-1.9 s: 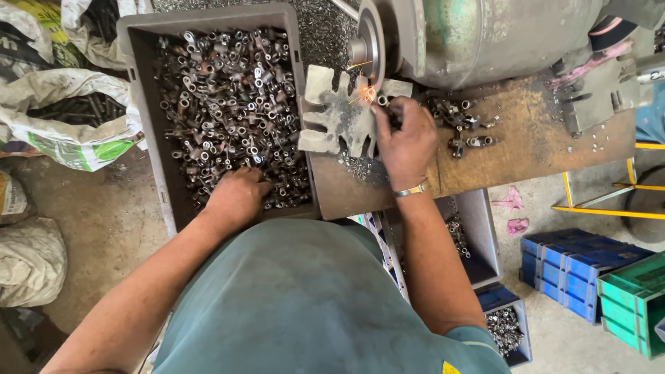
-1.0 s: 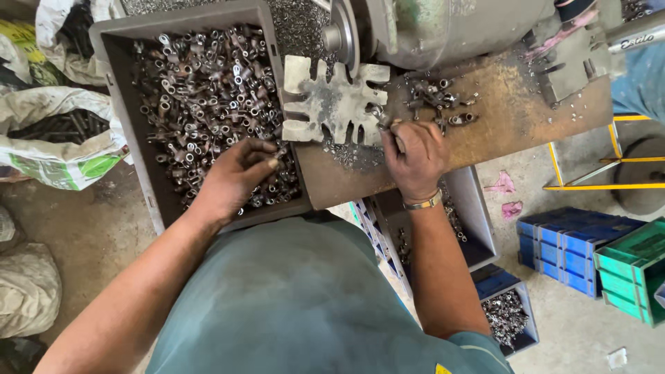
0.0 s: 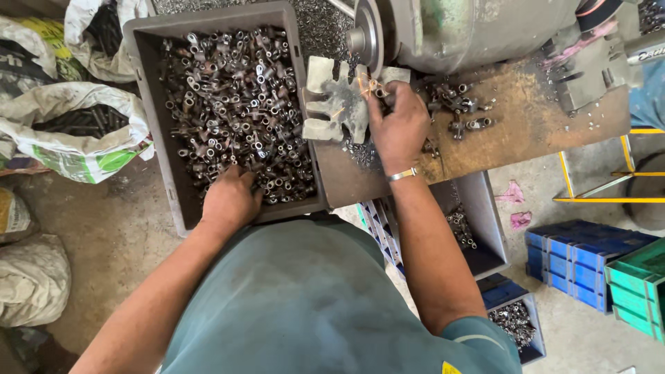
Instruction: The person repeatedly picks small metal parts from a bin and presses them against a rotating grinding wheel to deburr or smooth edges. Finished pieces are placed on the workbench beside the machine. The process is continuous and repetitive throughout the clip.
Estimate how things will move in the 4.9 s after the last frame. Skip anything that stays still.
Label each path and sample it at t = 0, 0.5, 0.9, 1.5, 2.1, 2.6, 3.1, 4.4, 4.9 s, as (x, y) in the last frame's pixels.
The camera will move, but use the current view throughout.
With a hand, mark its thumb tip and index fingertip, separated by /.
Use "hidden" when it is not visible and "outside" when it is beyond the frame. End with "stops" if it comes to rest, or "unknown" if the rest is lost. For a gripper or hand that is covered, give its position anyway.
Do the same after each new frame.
small metal rocker arm: hidden hidden (282, 158) (379, 105) (386, 92) (385, 158) (360, 160) hidden hidden
left hand: (261, 192)/(253, 176) (247, 198)/(249, 182) (288, 163)/(290, 156) (275, 191)/(266, 180) (276, 193)/(268, 183) (265, 157)/(261, 151) (271, 161)/(273, 148) (220, 178)/(213, 169) (262, 180)/(253, 164)
right hand: (368, 94)/(388, 90) (368, 92)/(390, 88) (370, 136)/(390, 118) (366, 105)/(384, 101) (370, 92)/(391, 89) (375, 145)/(384, 137) (353, 160)/(358, 151) (368, 94)/(389, 91) (365, 92)/(384, 88)

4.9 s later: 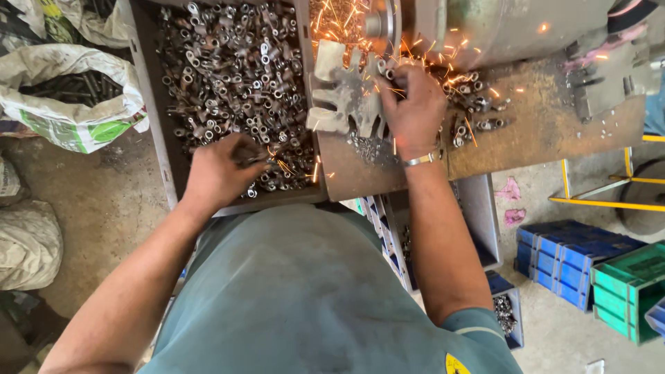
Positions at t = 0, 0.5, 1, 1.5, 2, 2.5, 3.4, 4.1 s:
small metal rocker arm: (249, 156) (347, 154) (393, 93) (401, 82) (389, 115) hidden hidden hidden
small metal rocker arm: hidden hidden hidden hidden hidden (342, 153) (403, 82) (417, 150)
left hand: (264, 167)/(255, 150) (337, 157)/(346, 142) (320, 166)/(321, 150) (286, 189)/(288, 175) (237, 108)/(239, 106) (328, 138)/(334, 131) (287, 191)/(287, 180) (263, 137)/(257, 116)
right hand: (377, 82)/(398, 78) (346, 169)/(362, 148) (378, 92)/(400, 91) (383, 80)/(407, 79) (386, 120)/(404, 117) (330, 164)/(347, 145) (382, 79)/(408, 78) (405, 137)/(421, 128)

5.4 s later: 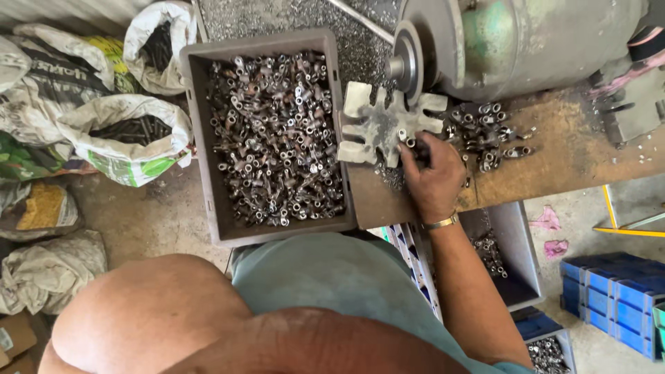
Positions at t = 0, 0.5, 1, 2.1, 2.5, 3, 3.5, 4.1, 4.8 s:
small metal rocker arm: hidden hidden hidden (312, 148) (364, 160) (419, 126) (415, 118) hidden hidden
small metal rocker arm: hidden hidden hidden hidden hidden hidden hidden (377, 176) (426, 123)
right hand: (401, 146)/(419, 136) (400, 148)/(415, 137) (409, 136)/(427, 130) (417, 162)/(433, 153) (365, 165)/(380, 150) (409, 128)/(429, 124) (404, 120)/(423, 117) (368, 181)/(384, 163) (409, 123)/(435, 120)

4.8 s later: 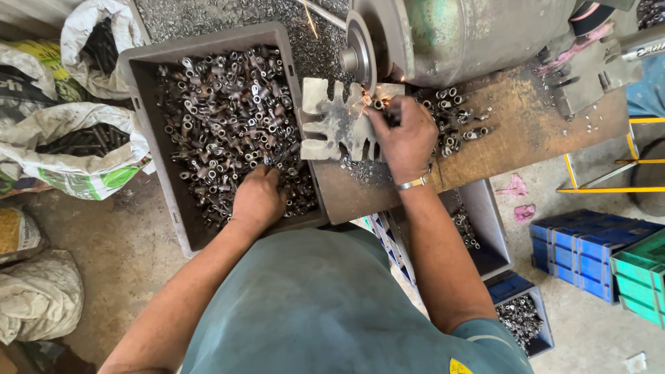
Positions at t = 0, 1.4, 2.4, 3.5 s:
small metal rocker arm: hidden hidden (268, 180) (385, 105)
left hand: (285, 191)/(278, 176) (223, 175)/(226, 162) (281, 178)/(271, 183) (290, 205)/(287, 195)
right hand: (368, 110)/(393, 105) (367, 119)/(387, 112) (383, 155)/(402, 142) (371, 108)/(394, 104)

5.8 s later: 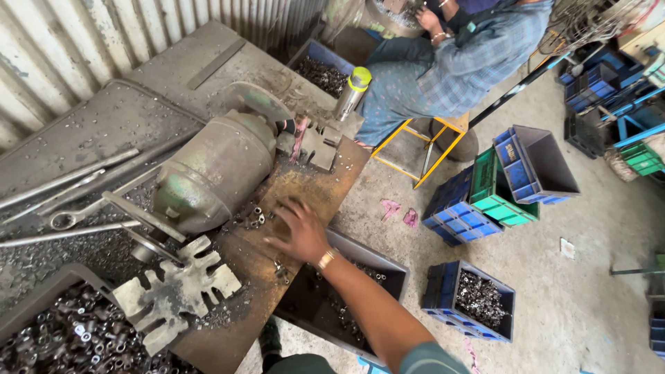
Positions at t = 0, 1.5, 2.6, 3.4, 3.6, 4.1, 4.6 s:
pile of small metal parts: (272, 231) (290, 287) hidden hidden hidden hidden hidden
small metal rocker arm: hidden outside (222, 285) (211, 255) (209, 266) (265, 230) (265, 230)
small metal rocker arm: hidden hidden hidden hidden (53, 348) (188, 322) (203, 263)
right hand: (267, 241)/(273, 205) (297, 289)/(282, 275) (199, 302)/(203, 284) (184, 271)/(195, 257) (193, 274)/(200, 262) (191, 329)/(192, 308) (192, 274)/(202, 258)

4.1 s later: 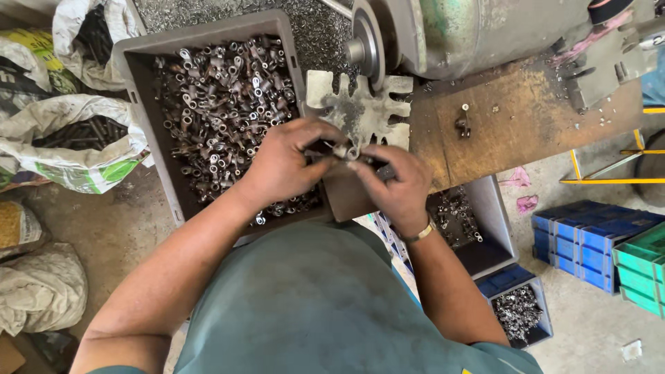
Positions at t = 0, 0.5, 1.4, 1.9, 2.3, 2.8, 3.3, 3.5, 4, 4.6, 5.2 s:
small metal rocker arm: (351, 154) (384, 106) (430, 137) (436, 117) stops
small metal rocker arm: hidden hidden (277, 167) (325, 176) (329, 173) (385, 115) (390, 102) (388, 95) (393, 148) hidden hidden
small metal rocker arm: hidden hidden hidden hidden hidden hidden hidden hidden hidden (335, 182) (386, 117)
left hand: (326, 159)/(335, 139) (299, 176)/(287, 160) (293, 170)/(283, 161) (315, 152)/(313, 143) (326, 150)/(327, 138) (329, 202)/(330, 186) (298, 197)/(297, 179) (281, 146)/(262, 135) (289, 109)/(270, 108) (326, 182)/(325, 169) (244, 116)/(215, 110)
right hand: (352, 164)/(368, 147) (374, 110)/(394, 102) (410, 133)/(430, 130) (338, 202)/(348, 181) (339, 193)/(347, 178) (371, 117)/(392, 112) (373, 99)/(392, 90) (370, 99)/(379, 87) (384, 144)/(394, 136) (329, 193)/(334, 172) (374, 119)/(392, 107)

